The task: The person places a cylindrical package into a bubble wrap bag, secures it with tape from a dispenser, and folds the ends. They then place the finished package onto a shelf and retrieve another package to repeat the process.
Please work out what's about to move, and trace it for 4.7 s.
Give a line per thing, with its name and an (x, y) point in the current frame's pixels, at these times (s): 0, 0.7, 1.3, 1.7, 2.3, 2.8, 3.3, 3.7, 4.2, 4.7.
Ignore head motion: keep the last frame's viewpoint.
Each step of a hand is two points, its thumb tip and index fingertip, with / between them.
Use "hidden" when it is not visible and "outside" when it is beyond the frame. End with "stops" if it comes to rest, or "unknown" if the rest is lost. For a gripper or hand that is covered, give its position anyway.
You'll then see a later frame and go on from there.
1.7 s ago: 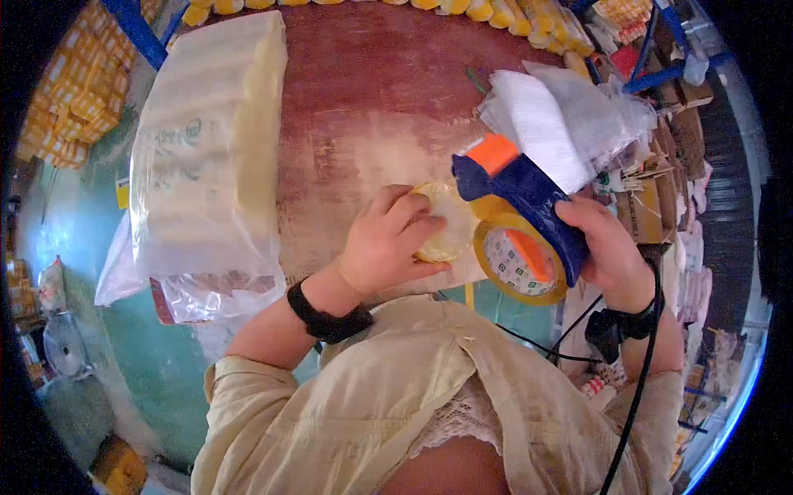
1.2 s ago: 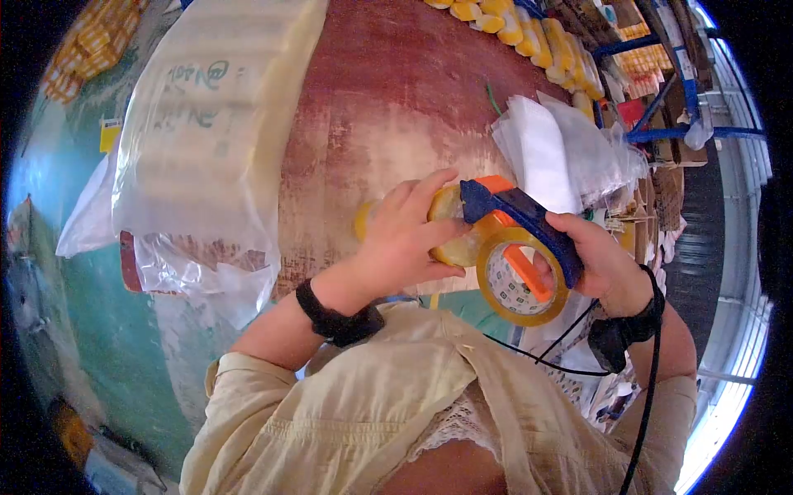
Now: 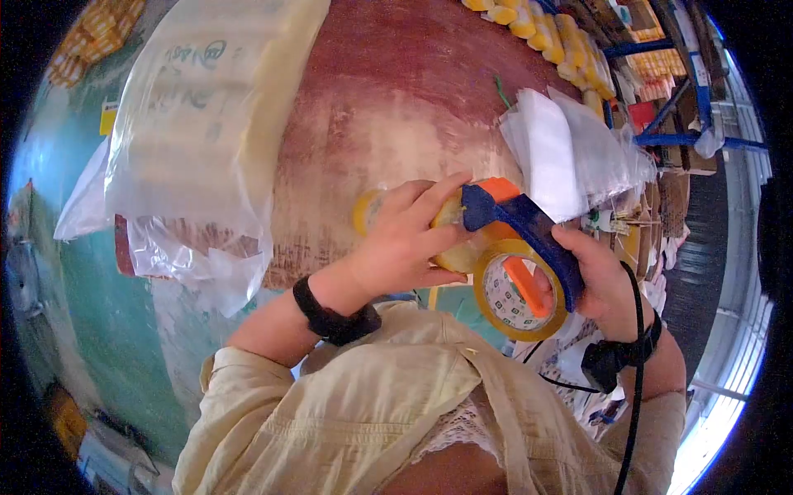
blue and orange tape dispenser: (520, 254) (522, 247) (518, 269) (516, 261) (454, 265) (429, 232) (434, 241) (415, 270) (418, 274) (404, 297)
cylindrical package with yellow tape: (421, 226) (414, 220) (470, 191) (474, 194) (414, 143) (390, 150) (385, 165) (390, 181) (394, 166) (402, 204)
left hand: (458, 277)/(468, 234) (461, 268)/(468, 222) (464, 228)/(470, 179) (457, 228)/(497, 176) (407, 107)/(422, 70) (371, 127)/(405, 103) (368, 183)/(410, 160) (372, 181)/(406, 158) (368, 164)/(418, 156) (377, 217)/(423, 197)
right hand: (556, 229)/(522, 236) (563, 216)/(527, 231) (550, 277)/(523, 272) (546, 262)/(516, 266) (474, 268)/(456, 271) (448, 224)/(430, 238) (458, 232)/(435, 235) (436, 270)/(416, 268) (439, 274)/(416, 269) (427, 300)/(404, 298)

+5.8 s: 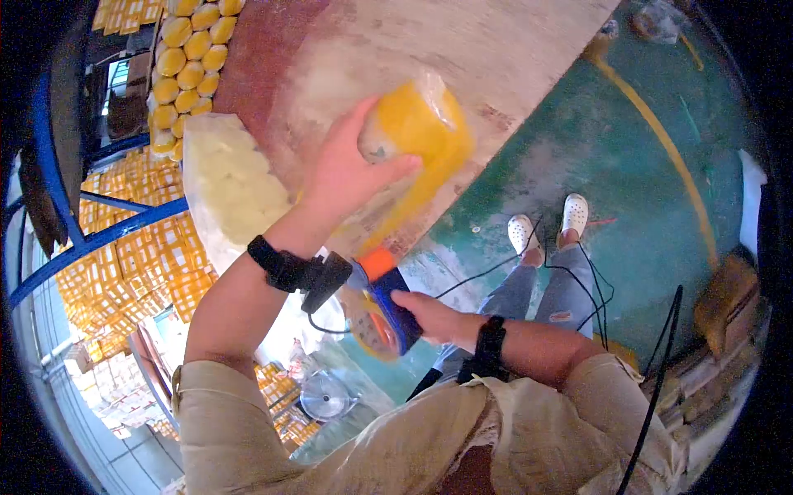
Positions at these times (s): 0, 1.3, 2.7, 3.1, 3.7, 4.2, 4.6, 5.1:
blue and orange tape dispenser: (380, 303) (408, 310) (381, 325) (481, 313) (547, 117) (445, 14) stops
cylindrical package with yellow tape: (403, 148) (380, 170) (384, 174) (367, 183) (344, 183) (359, 177) (346, 181) (327, 196)
left hand: (412, 165)/(373, 99) (346, 216)/(387, 194) (402, 183)/(381, 110) (388, 213)/(367, 140) (421, 196)/(399, 110) (340, 249)/(308, 243) (299, 210)/(312, 200) (267, 209)/(285, 181)
right hand: (389, 289)/(376, 313) (411, 297)/(399, 314) (371, 297)/(366, 314) (490, 295)/(474, 310) (538, 108)/(551, 129) (451, 44)/outside (430, 177)/(350, 144) (354, 180)/(380, 132)

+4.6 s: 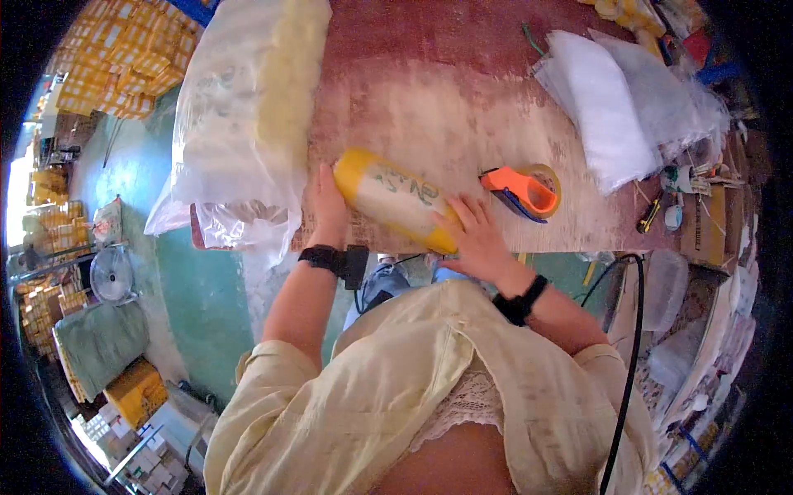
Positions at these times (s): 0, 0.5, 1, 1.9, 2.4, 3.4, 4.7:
cylindrical package with yellow tape: (396, 200) (381, 212) (362, 225) (348, 193) (382, 133) outside outside
left hand: (330, 166)/(334, 163) (335, 158)/(354, 148) (329, 148)/(358, 153) (311, 111)/(322, 108) (322, 77)/(334, 67) (386, 165)/(376, 136) (382, 161)/(372, 125)
right hand: (448, 254)/(442, 208) (454, 250)/(451, 212) (430, 266)/(436, 211) (427, 243)/(423, 204) (437, 203)/(431, 166) outside unknown

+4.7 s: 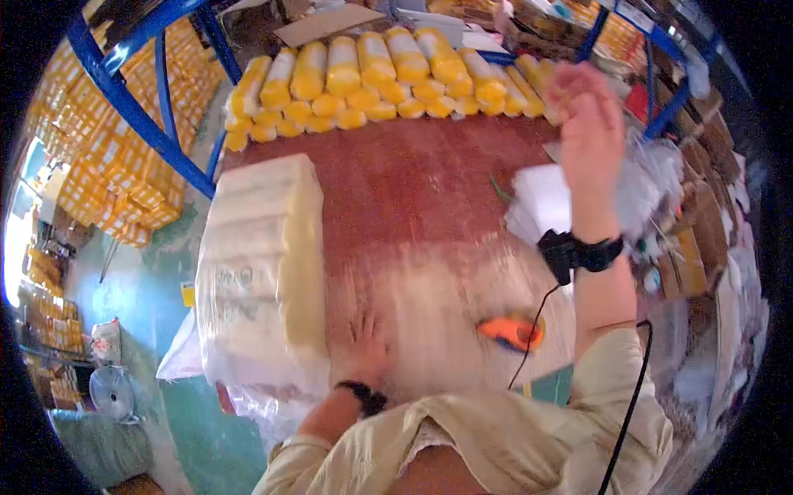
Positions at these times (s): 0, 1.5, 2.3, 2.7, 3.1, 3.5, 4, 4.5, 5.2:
cylindrical noodle package with green lettering: hidden hidden hidden hidden hidden hidden (258, 354) (248, 401) (262, 385)
left hand: (395, 346)/(381, 316) (445, 345)/(436, 324) (446, 345)/(432, 322) (447, 344)/(435, 320) (414, 348)/(411, 340) (272, 377)/(264, 373) (296, 334)/(283, 308) (291, 394)/(254, 391) (260, 385)/(277, 367)
right hand: (585, 95)/(577, 71) (513, 119)/(510, 113) (495, 145)/(487, 136) (588, 130)/(579, 110) (705, 217)/(696, 191) (658, 284)/(657, 249) (612, 317)/(614, 277) (479, 400)/(459, 382) (465, 423)/(451, 404)

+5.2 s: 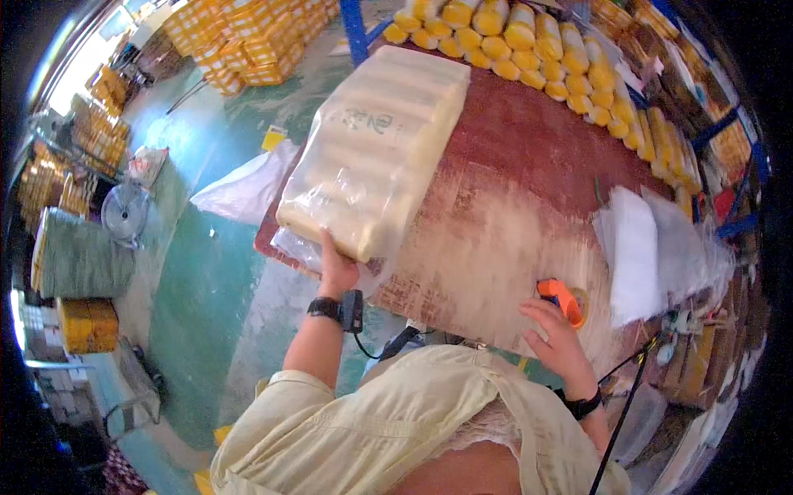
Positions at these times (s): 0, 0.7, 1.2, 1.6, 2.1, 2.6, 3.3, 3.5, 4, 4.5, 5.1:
cylindrical noodle package with green lettering: (325, 231) (291, 280) (446, 278) (496, 276) (491, 347) (491, 347) (491, 347) (491, 347) (491, 280) (545, 290) (550, 328)
bubble wrap bag: hidden hidden (646, 259) (652, 268) (656, 181) (521, 314) (462, 258) (451, 178) (431, 204) (464, 212) (546, 238)
left hand: (323, 229)/(348, 224) (286, 311)/(308, 284) (438, 308)/(445, 296) (500, 294)/(484, 268) (619, 305)/(646, 271) (512, 272)/(506, 263) (418, 204)/(415, 204) (400, 178)/(395, 165) (443, 269)/(443, 261) (461, 217)/(458, 213) (539, 275)/(544, 267)
right hand: (528, 337)/(526, 311) (582, 330)/(582, 310) (625, 298)/(638, 284) (673, 282)/(668, 280) (632, 265)/(634, 255) (541, 273)/(534, 267) (469, 291)/(458, 276) (503, 275)/(498, 245) (480, 294)/(510, 255) (567, 310)/(549, 299) (567, 349)/(560, 311)

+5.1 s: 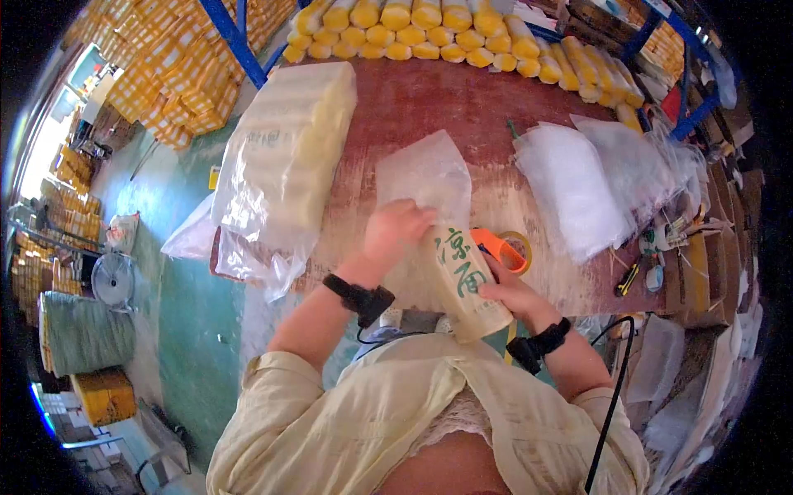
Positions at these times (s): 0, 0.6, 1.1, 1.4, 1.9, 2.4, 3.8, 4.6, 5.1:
blue and orange tape dispenser: (502, 251) (502, 251) (502, 251) (502, 251) (502, 251) (502, 251) (502, 251) (495, 252) (475, 249)
cylindrical noodle package with green lettering: (465, 275) (417, 252) (392, 257) (389, 251) (339, 236) (368, 246) (375, 232) (398, 206) (388, 210)
bubble wrap bag: (425, 186) (381, 171) (379, 215) (379, 229) (337, 221) (360, 237) (379, 230) (406, 205) (395, 206)
left hand: (425, 222)/(428, 212) (376, 223)/(387, 222) (375, 266)/(402, 267) (373, 279)/(400, 280) (303, 297)/(327, 299) (352, 221)/(347, 218) (333, 258)/(333, 237) (385, 227)/(402, 207) (382, 230)/(401, 210)
right hand: (479, 291)/(472, 254) (431, 276)/(428, 248) (433, 285)/(443, 278) (384, 245)/(402, 252) (357, 198)/(372, 207) (379, 226)/(397, 220) (418, 231)/(415, 227) (494, 275)/(506, 258) (477, 271)/(493, 253)

